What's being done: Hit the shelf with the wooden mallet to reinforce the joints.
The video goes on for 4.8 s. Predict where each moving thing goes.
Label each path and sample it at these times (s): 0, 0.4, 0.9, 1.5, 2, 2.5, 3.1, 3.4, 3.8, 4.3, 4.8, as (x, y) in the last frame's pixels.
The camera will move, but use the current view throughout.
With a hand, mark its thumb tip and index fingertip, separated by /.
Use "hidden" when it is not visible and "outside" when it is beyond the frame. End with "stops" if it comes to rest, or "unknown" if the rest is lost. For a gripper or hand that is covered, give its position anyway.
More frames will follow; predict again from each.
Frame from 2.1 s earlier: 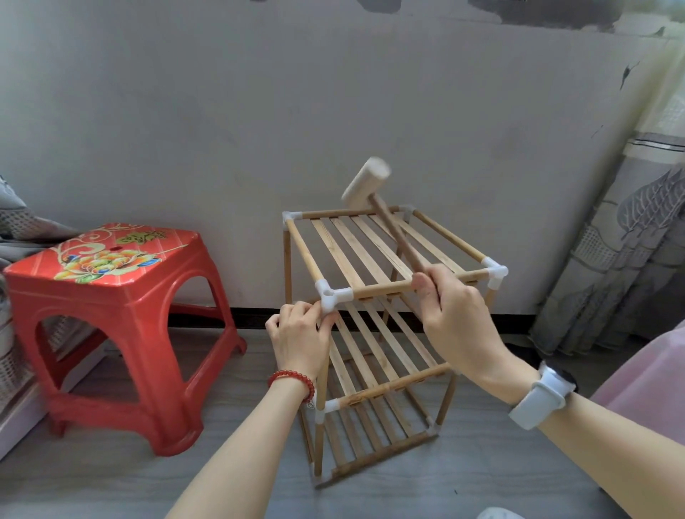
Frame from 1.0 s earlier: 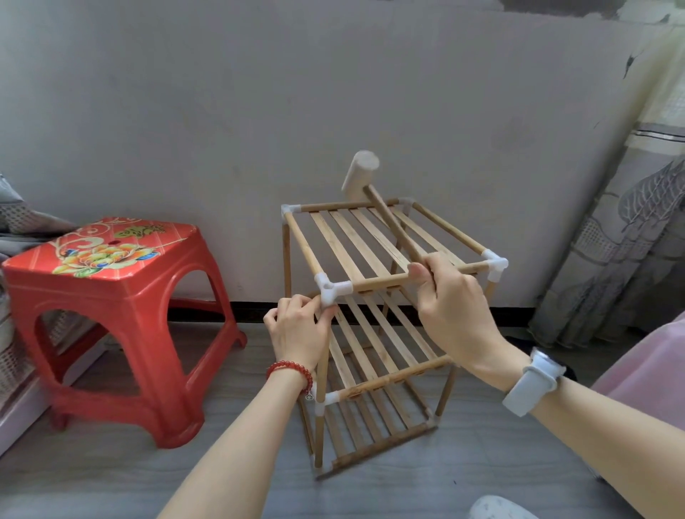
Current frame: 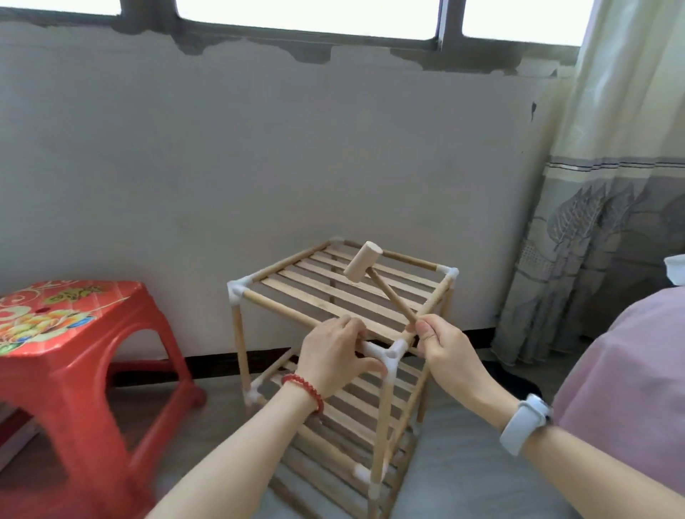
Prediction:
wooden mallet: (377, 279) (348, 330) (310, 319) (403, 318) (457, 265) (561, 218) (539, 253) (531, 259) (541, 267) (509, 298) (503, 330)
wooden slatted shelf: (342, 380) (353, 372) (347, 366) (372, 371) (360, 381) (350, 364) (349, 375) (353, 372) (355, 378) (356, 371) (354, 376)
left hand: (386, 358)/(369, 332) (330, 263)/(352, 288) (282, 278)/(289, 272) (315, 326)/(327, 305) (427, 364)/(410, 362) (413, 346)/(410, 318) (412, 336)/(420, 305) (416, 339)/(423, 304) (418, 338)/(422, 305) (418, 340)/(423, 305) (414, 344)/(419, 307)
right hand: (417, 318)/(403, 330) (395, 336)/(394, 338) (350, 324)/(356, 325) (450, 324)/(446, 323) (468, 299)/(455, 314) (566, 290)/(563, 297) (551, 317)/(546, 326) (546, 319)/(541, 329) (529, 335)/(533, 350) (521, 359)/(519, 375) (524, 367)/(529, 388)

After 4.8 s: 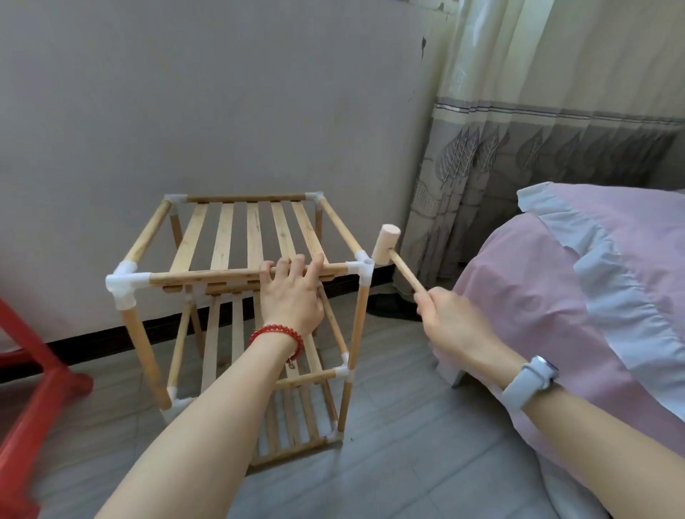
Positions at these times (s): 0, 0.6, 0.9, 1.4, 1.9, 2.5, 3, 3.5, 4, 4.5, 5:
wooden mallet: (397, 260) (392, 255) (393, 255) (373, 263) (242, 235) (312, 195) (398, 214) (458, 138) (385, 250) (427, 202) (451, 165)
wooden slatted shelf: (257, 326) (256, 331) (256, 329) (258, 329) (257, 327) (232, 343) (268, 328) (262, 330) stops
left hand: (317, 285)/(320, 247) (316, 288)/(321, 243) (316, 288)/(323, 244) (319, 292)/(324, 243) (157, 293)/(163, 267) (285, 316)/(291, 291) (327, 271)/(348, 248) (330, 261)/(337, 257) (330, 265)/(339, 262) (329, 264)/(337, 257) (332, 274)/(333, 261)
right hand: (414, 290)/(419, 308) (408, 280)/(412, 301) (409, 282)/(415, 302) (397, 294)/(408, 310) (275, 276)/(287, 256) (332, 232)/(321, 245) (424, 241)/(418, 258) (467, 203)/(455, 220) (415, 273)/(412, 296) (415, 267)/(415, 289) (437, 246)/(429, 269)

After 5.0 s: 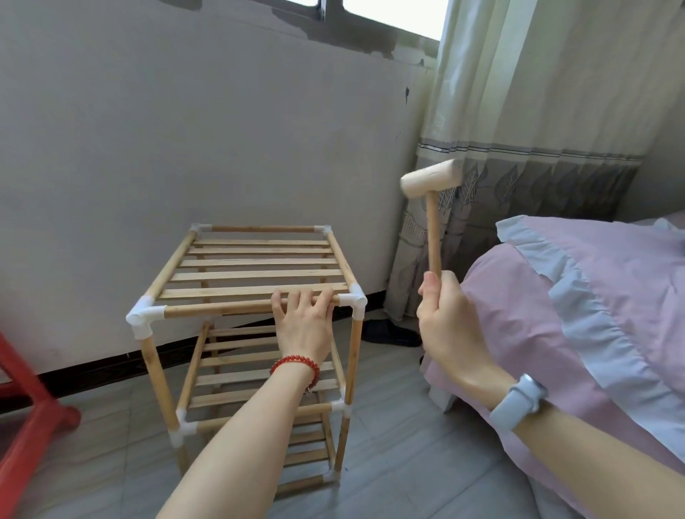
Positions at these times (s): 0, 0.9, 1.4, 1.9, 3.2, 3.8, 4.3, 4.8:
wooden mallet: (433, 210) (426, 205) (402, 233) (392, 270) (402, 243) (378, 295) (442, 207) (401, 277)
left hand: (330, 303)/(331, 290) (330, 297)/(330, 286) (329, 298)/(331, 290) (330, 299)/(332, 290) (330, 298)/(332, 290) (330, 299)/(332, 291) (331, 300)/(332, 290) (345, 303)/(330, 301)
right hand: (424, 278)/(418, 298) (440, 264)/(442, 280) (418, 275)/(425, 294) (416, 291)/(420, 316) (403, 289)/(412, 311) (397, 304)/(406, 325) (418, 272)/(424, 295) (409, 309)/(406, 334)

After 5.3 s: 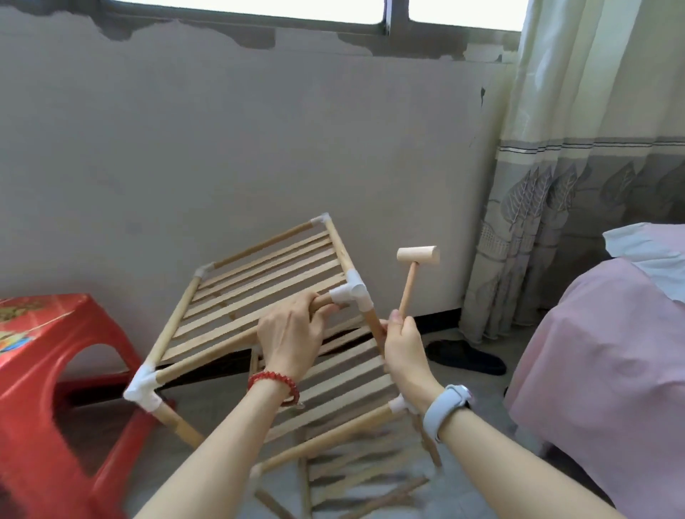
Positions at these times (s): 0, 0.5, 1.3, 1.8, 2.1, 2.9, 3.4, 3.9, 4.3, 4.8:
wooden mallet: (412, 274) (197, 309) (260, 398) (296, 395) (319, 382) (303, 492) (322, 431) (317, 420) (291, 416) (371, 385)
wooden slatted shelf: (305, 375) (241, 411) (291, 408) (304, 416) (303, 411) (306, 416) (310, 411) (310, 413) (306, 414) (300, 432)
left hand: (329, 301)/(319, 304) (130, 425)/(138, 439) (276, 503)/(278, 497) (277, 513)/(240, 466) (287, 512)/(269, 446) (254, 501)/(264, 445) (254, 497)/(265, 444) (242, 486)/(252, 444) (253, 467)/(249, 445) (372, 496)/(327, 495)
right hand: (396, 306)/(378, 319) (204, 361)/(205, 381) (287, 431)/(293, 444) (318, 436)/(325, 450) (342, 433)/(344, 454) (339, 511)/(355, 514) (339, 484)/(350, 493) (341, 465)/(352, 484) (310, 456)/(314, 479) (386, 422)/(386, 439)

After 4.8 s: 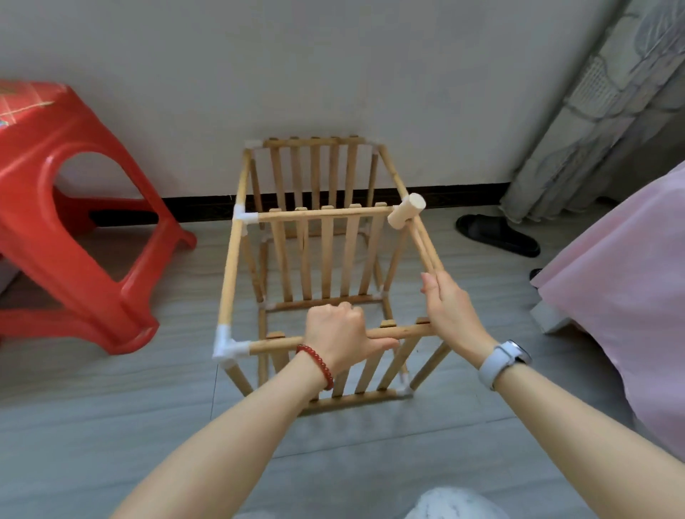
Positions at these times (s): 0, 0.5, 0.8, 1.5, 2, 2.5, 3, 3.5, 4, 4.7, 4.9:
wooden mallet: (415, 232) (423, 241) (416, 249) (595, 231) outside (630, 265) (581, 295) (623, 277) (624, 259) (490, 251) (458, 193)
wooden slatted shelf: (326, 268) (348, 253) (351, 253) (357, 280) (365, 278) (367, 279) (367, 279) (366, 278) (366, 278) (367, 273) (364, 271)
left hand: (399, 337)/(351, 328) (344, 322)/(331, 297) (330, 343)/(318, 319) (499, 302)/(486, 302) (488, 286)/(476, 294) (489, 286)/(477, 298) (490, 288)/(477, 299) (489, 286)/(478, 297) (486, 287)/(482, 293) (395, 286)/(395, 269) (323, 293)/(319, 291)
right hand: (427, 273)/(421, 290) (429, 285)/(439, 269) (434, 290)/(441, 267) (599, 285)/(588, 300) (635, 311)/(629, 331) (621, 314)/(616, 339) (588, 336)/(589, 359) (589, 330)/(588, 356) (606, 316)/(607, 344) (499, 303)/(497, 321) (469, 269)/(466, 291)

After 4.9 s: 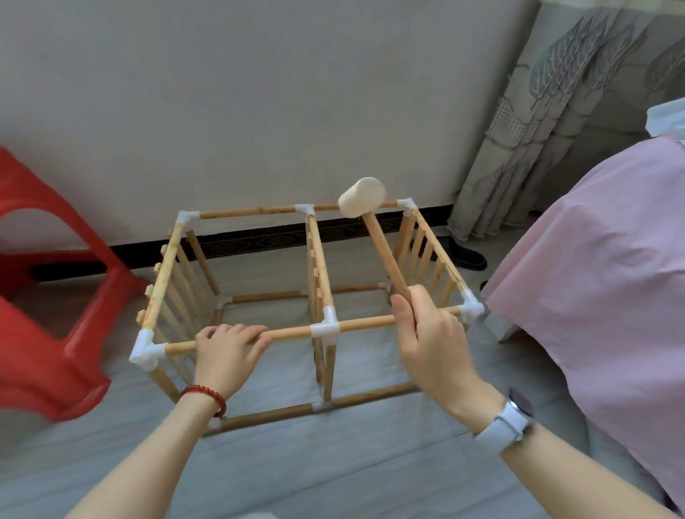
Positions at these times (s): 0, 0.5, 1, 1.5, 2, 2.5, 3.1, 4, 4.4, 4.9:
wooden mallet: (376, 232) (345, 311) (347, 315) (338, 245) (319, 143) (309, 191) (322, 152) (336, 245) (349, 313) (326, 322)
left hand: (273, 332)/(271, 330) (266, 331)/(266, 331) (268, 331)/(267, 329) (270, 329)/(268, 339) (337, 284)/(330, 259) (333, 287)/(332, 260) (331, 285)/(332, 260) (318, 287)/(321, 277) (290, 323)/(295, 321) (257, 330)/(266, 317)
right hand: (392, 299)/(394, 318) (371, 346)/(381, 362) (360, 354)/(371, 372) (349, 292)/(354, 317) (335, 184)/(335, 191) (328, 212)/(331, 225) (331, 191)/(334, 204) (364, 278)/(369, 298) (385, 355)/(398, 366) (360, 359)/(366, 374)

